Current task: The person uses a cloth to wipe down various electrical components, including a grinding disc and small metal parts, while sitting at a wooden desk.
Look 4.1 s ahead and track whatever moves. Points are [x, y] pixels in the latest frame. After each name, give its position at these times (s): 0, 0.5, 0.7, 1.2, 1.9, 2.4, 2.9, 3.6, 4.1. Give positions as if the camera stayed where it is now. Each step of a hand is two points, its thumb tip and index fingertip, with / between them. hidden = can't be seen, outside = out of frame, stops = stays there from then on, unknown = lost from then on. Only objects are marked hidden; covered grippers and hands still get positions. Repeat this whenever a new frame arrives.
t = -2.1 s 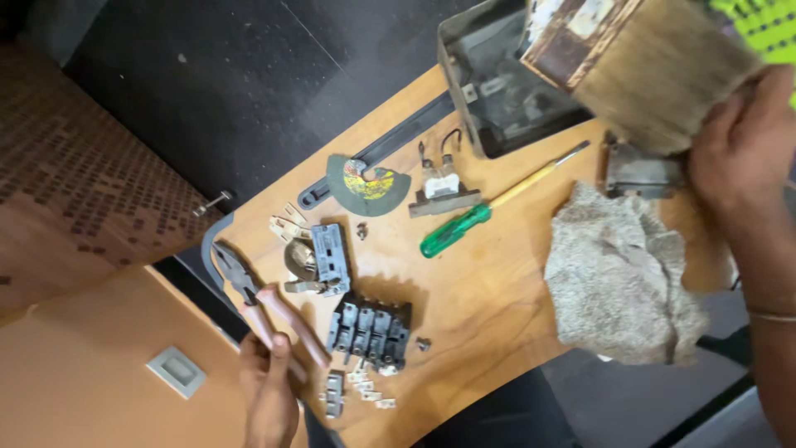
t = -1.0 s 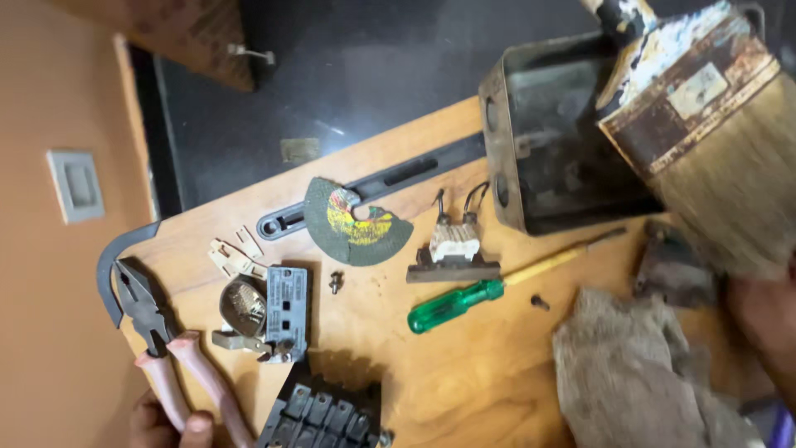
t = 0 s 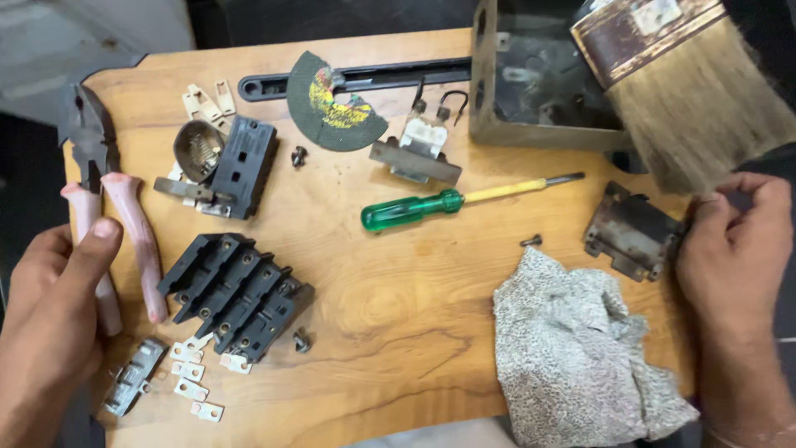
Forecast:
wooden desk: [386, 255] [394, 267] [391, 258] [395, 257] [418, 269] stops
small square metal nut: hidden hidden hidden hidden [476, 311] [471, 320] [477, 323] [479, 316] [489, 323]
left hand: [107, 225]/[117, 246] [138, 264]/[147, 270] [132, 265]/[134, 265] [138, 272]/[128, 267] [467, 420]/[433, 363] [461, 326]/[457, 310] [477, 336]/[481, 320] [470, 330]/[477, 318] [478, 336]/[488, 326]
right hand: [714, 195]/[725, 190] [704, 207]/[712, 204] [699, 207]/[708, 202] [703, 228]/[719, 223] [487, 317]/[479, 303] [484, 320]/[476, 311] [485, 324]/[475, 311] [511, 338]/[492, 289] [500, 319]/[479, 301]

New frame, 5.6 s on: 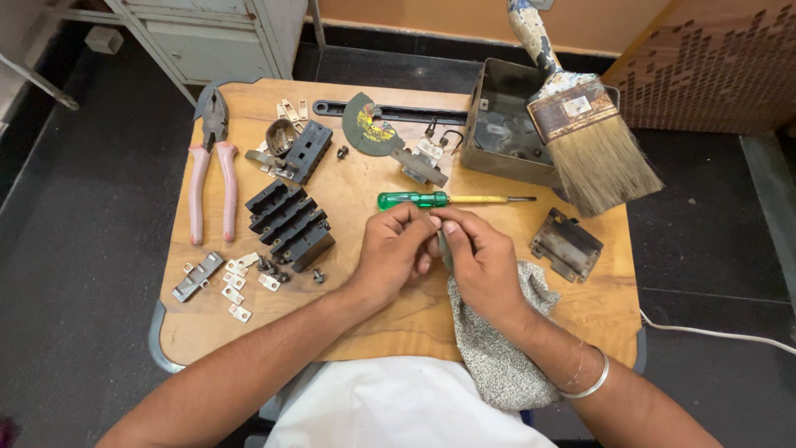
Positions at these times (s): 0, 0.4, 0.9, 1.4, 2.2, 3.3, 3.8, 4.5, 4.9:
small grinding disc fragment: [444, 246] [450, 243] [446, 244] [461, 232] [462, 236] [456, 241] stops
small square metal nut: hidden hidden [442, 223] [447, 233] [454, 242] hidden hidden hidden hidden
left hand: [433, 220]/[427, 238] [441, 227]/[434, 244] [433, 221]/[428, 238] [441, 231]/[431, 247] [446, 238]/[445, 247] [439, 238]/[448, 250] [435, 233]/[443, 244] [429, 226]/[443, 236] [432, 231]/[442, 242]
right hand: [451, 222]/[439, 213] [453, 219]/[439, 209] [454, 221]/[441, 210] [466, 208]/[467, 207] [468, 223]/[468, 216] [463, 231]/[463, 225] [463, 233]/[459, 228] [456, 231]/[452, 225] [460, 227]/[454, 220]

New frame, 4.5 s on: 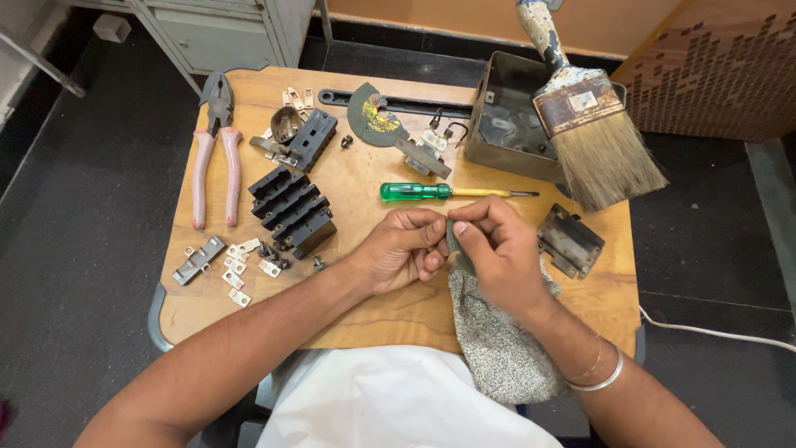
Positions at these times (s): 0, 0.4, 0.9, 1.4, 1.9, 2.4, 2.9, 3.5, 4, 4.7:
small grinding disc fragment: [454, 239] [458, 237] [455, 239] [457, 237] [454, 239] [456, 234] [473, 234] [468, 239] [462, 234] [427, 234]
small square metal nut: hidden hidden hidden hidden hidden hidden [454, 219] [454, 224] [409, 254] [315, 301]
left hand: [435, 220]/[449, 230] [437, 225]/[448, 237] [437, 223]/[447, 235] [437, 222]/[446, 234] [438, 221]/[451, 231] [435, 217]/[448, 229] [436, 218]/[445, 224] [441, 221]/[453, 224] [395, 265]/[394, 259] [310, 315]/[300, 309]
right hand: [462, 225]/[458, 219] [467, 221]/[461, 214] [464, 225]/[458, 217] [464, 221]/[459, 215] [461, 226]/[456, 219] [466, 221]/[464, 215] [478, 217]/[474, 211] [475, 222]/[467, 206] [469, 217]/[465, 199] [442, 233]/[421, 220]

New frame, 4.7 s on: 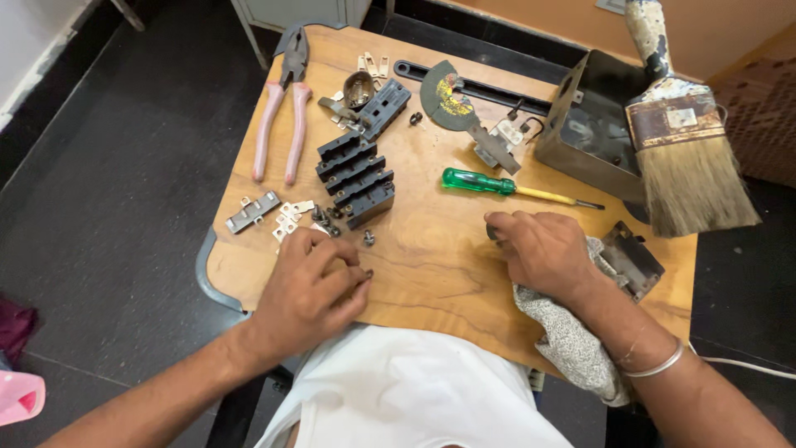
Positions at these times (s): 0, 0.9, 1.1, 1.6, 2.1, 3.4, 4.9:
small grinding disc fragment: [494, 231] [513, 229] [519, 226] [511, 242] [505, 240] stops
black ribbed terminal block: [356, 179] [356, 179] [356, 179] [356, 179] [356, 179] [360, 161] [330, 159]
white ceramic component with metal plate and wires: [499, 143] [499, 143] [499, 143] [513, 153] [498, 140] stops
small square metal nut: [368, 274] [409, 248] stops
left hand: [363, 286]/[357, 278] [417, 173]/[409, 155] [474, 163]/[480, 124] [489, 143]/[499, 136] [418, 218]/[410, 104] [380, 186]/[327, 105] [481, 175]/[474, 165]
right hand: [507, 234]/[493, 217] [519, 210]/[512, 201] [528, 208]/[522, 198] [519, 231]/[513, 221] [510, 235]/[505, 227] [502, 237]/[500, 227] [503, 236]/[500, 226]

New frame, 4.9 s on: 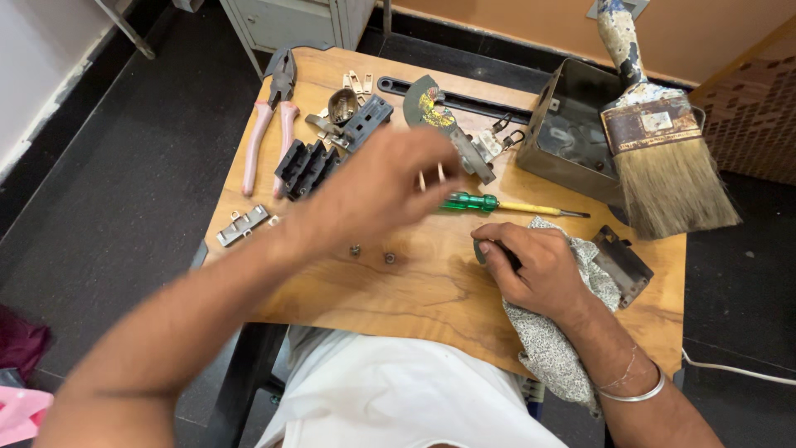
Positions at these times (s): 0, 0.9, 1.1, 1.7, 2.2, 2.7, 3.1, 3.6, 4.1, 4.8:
speckled grey cloth: [553, 333] [553, 333] [553, 333] [553, 333] [553, 333] [553, 333] [553, 333] [538, 327] [616, 328] [559, 344]
small grinding disc fragment: [483, 251] [501, 249] [501, 250] [509, 243] [521, 237] [496, 234] stops
dark screw with square washer: hidden [452, 242] [457, 240] [471, 234] [452, 240] stops
left hand: [455, 188]/[448, 178] [458, 256]/[455, 230] [465, 266]/[476, 234] [450, 256]/[458, 239] [453, 258]/[458, 245] [451, 257]/[452, 241] [391, 221]/[392, 202] [406, 260]/[408, 243] [425, 255]/[425, 239] [385, 238]/[386, 223]
right hand: [483, 245]/[479, 236] [476, 251]/[477, 238] [472, 252]/[477, 239] [481, 239]/[485, 229] [492, 229]/[508, 213] [494, 243]/[490, 219] [513, 232]/[515, 223] [538, 280]/[547, 271] [718, 318]/[685, 315] [526, 280]/[551, 273]

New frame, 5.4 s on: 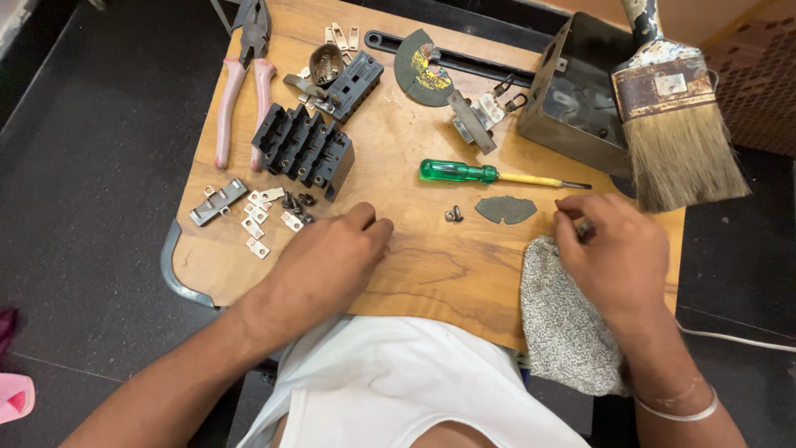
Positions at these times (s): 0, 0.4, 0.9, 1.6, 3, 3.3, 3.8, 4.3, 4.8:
speckled grey cloth: [568, 324] [568, 324] [568, 324] [568, 324] [571, 308] [551, 285] [565, 295] [575, 289] [554, 274]
small square metal nut: [425, 243] [448, 247] [480, 252] [477, 262] hidden hidden hidden hidden hidden
small dark screw: [541, 221] [539, 226] [495, 254] [484, 263] hidden [368, 222] stops
left hand: [379, 251]/[377, 240] [394, 244]/[387, 236] [468, 258]/[482, 247] [469, 269]/[480, 251] [368, 207]/[380, 193] [480, 243]/[488, 219] [474, 248]/[498, 216] [508, 217]/[510, 200] [549, 187]/[541, 170]
right hand: [556, 216]/[562, 206] [552, 235]/[554, 213] [502, 259]/[547, 246] [488, 277]/[539, 262] [577, 241]/[570, 235] [577, 212]/[572, 204] [529, 236]/[539, 214] [592, 205]/[597, 196] [559, 192]/[540, 172]

